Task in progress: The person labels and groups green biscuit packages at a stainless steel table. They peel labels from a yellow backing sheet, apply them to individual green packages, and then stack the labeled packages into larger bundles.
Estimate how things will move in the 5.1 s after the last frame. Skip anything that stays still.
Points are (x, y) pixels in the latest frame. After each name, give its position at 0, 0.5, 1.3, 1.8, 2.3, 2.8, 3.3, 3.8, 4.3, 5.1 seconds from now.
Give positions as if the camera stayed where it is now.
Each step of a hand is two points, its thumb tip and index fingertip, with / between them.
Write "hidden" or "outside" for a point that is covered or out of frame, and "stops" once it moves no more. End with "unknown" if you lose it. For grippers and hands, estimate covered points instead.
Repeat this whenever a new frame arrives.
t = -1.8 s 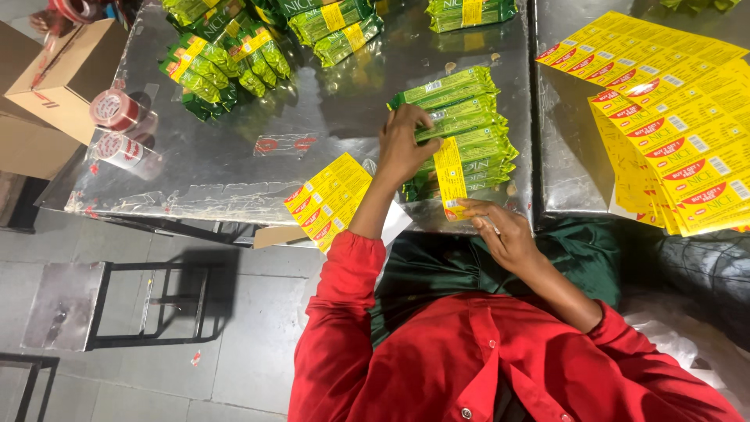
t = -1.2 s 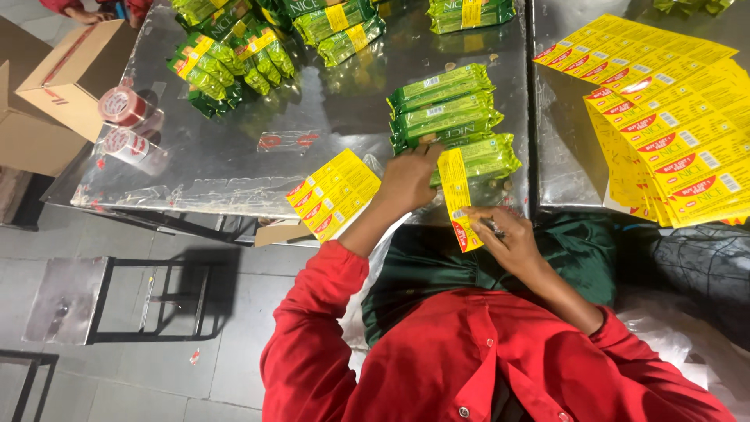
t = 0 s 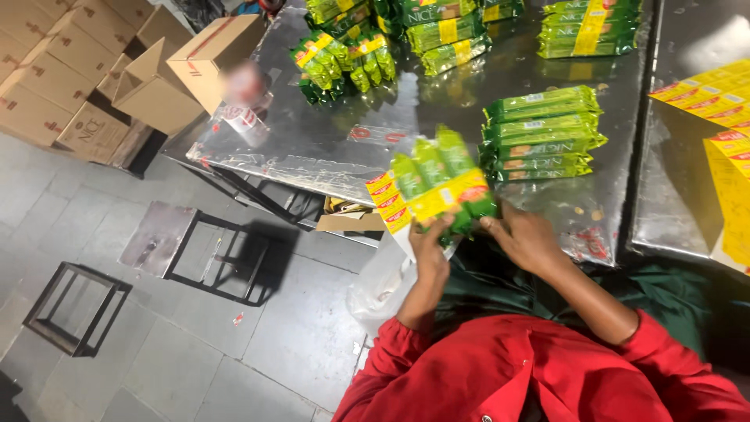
bundle of green biscuit packs: (443, 185) (362, 116) stops
yellow label strip: (446, 196) (365, 114) stops
white backing sheet with yellow labels: (404, 211) (424, 225) (436, 228) (434, 238) (438, 237) (438, 251) (400, 207) (373, 190) stops
yellow label strip: (423, 218) (429, 227) (432, 231) (436, 235) (447, 226) (457, 219) (485, 171) (466, 207) (474, 203) (502, 153)
yellow label strip: (417, 207) (423, 214) (432, 217) (430, 224) (434, 218) (431, 229) (386, 201) (361, 194) stops
left hand: (448, 217)/(433, 200) (385, 197)/(383, 183) (414, 261)/(414, 248) (433, 276)/(427, 271) (437, 275)/(428, 265) (396, 244)/(401, 237) (366, 231)/(369, 228) (386, 224)/(388, 224) (457, 186)/(453, 185) (489, 143)/(483, 141)
right hand: (483, 224)/(497, 200) (439, 268)/(429, 238) (439, 261)/(434, 233) (429, 264)/(433, 253) (448, 236)/(447, 231) (474, 220)/(472, 220) (571, 202)/(560, 202) (506, 240)/(502, 238) (502, 248)/(502, 242) (520, 205)/(517, 196)

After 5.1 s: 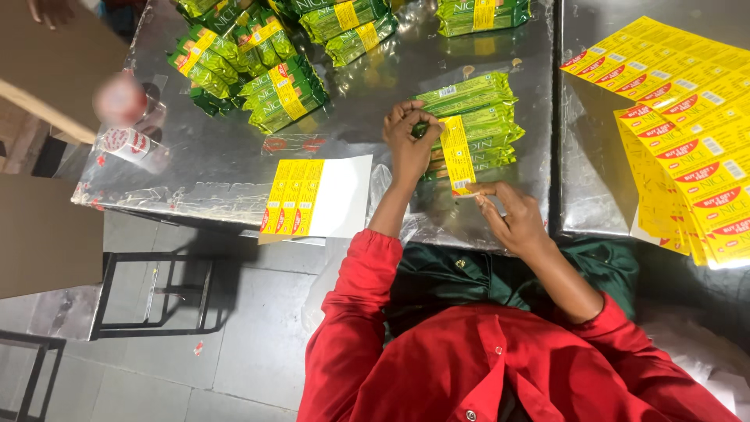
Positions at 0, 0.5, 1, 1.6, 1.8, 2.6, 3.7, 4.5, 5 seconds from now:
white backing sheet with yellow labels: (316, 197) (316, 197) (316, 197) (316, 197) (316, 197) (316, 197) (358, 258) (401, 296) (428, 252)
yellow label strip: (457, 155) (458, 175) (466, 195) (425, 227) (411, 253) (257, 96) (256, 109) stops
bundle of green biscuit packs: (471, 147) (473, 144) (470, 142) (424, 198) (422, 210) (268, 92) (258, 108) stops
yellow label strip: (308, 198) (308, 198) (308, 198) (308, 198) (308, 198) (308, 198) (360, 231) (400, 259) (447, 202)
left hand: (441, 125)/(434, 124) (438, 170)/(454, 131) (446, 173)/(439, 130) (427, 226)/(403, 198) (434, 234)/(409, 211) (294, 110)/(301, 98) (362, 257)/(358, 245) (408, 287)/(395, 286) (397, 269)/(396, 251)
right hand: (482, 199)/(478, 190) (476, 214)/(475, 203) (479, 201)/(487, 191) (476, 218)/(491, 191) (434, 256)/(452, 199) (440, 245)/(438, 218) (378, 291)/(371, 277) (408, 271)/(408, 263) (475, 198)/(474, 197)

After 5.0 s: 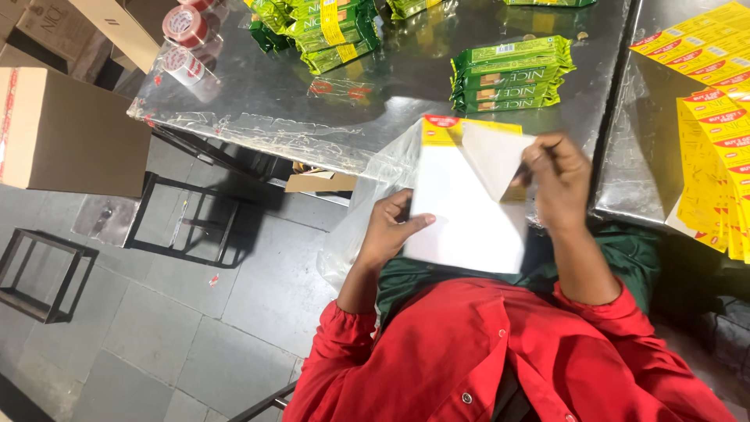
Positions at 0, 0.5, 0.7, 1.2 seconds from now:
white backing sheet with yellow labels: (469, 196) (460, 210) (443, 177) (392, 143)
yellow label strip: (492, 156) (457, 187) (479, 174) (617, 131)
left hand: (428, 217)/(430, 200) (409, 195)/(415, 190) (397, 187)/(400, 181) (345, 160)/(335, 160)
right hand: (524, 153)/(522, 152) (443, 211)/(443, 203) (502, 167)/(503, 166) (658, 146)/(643, 142)

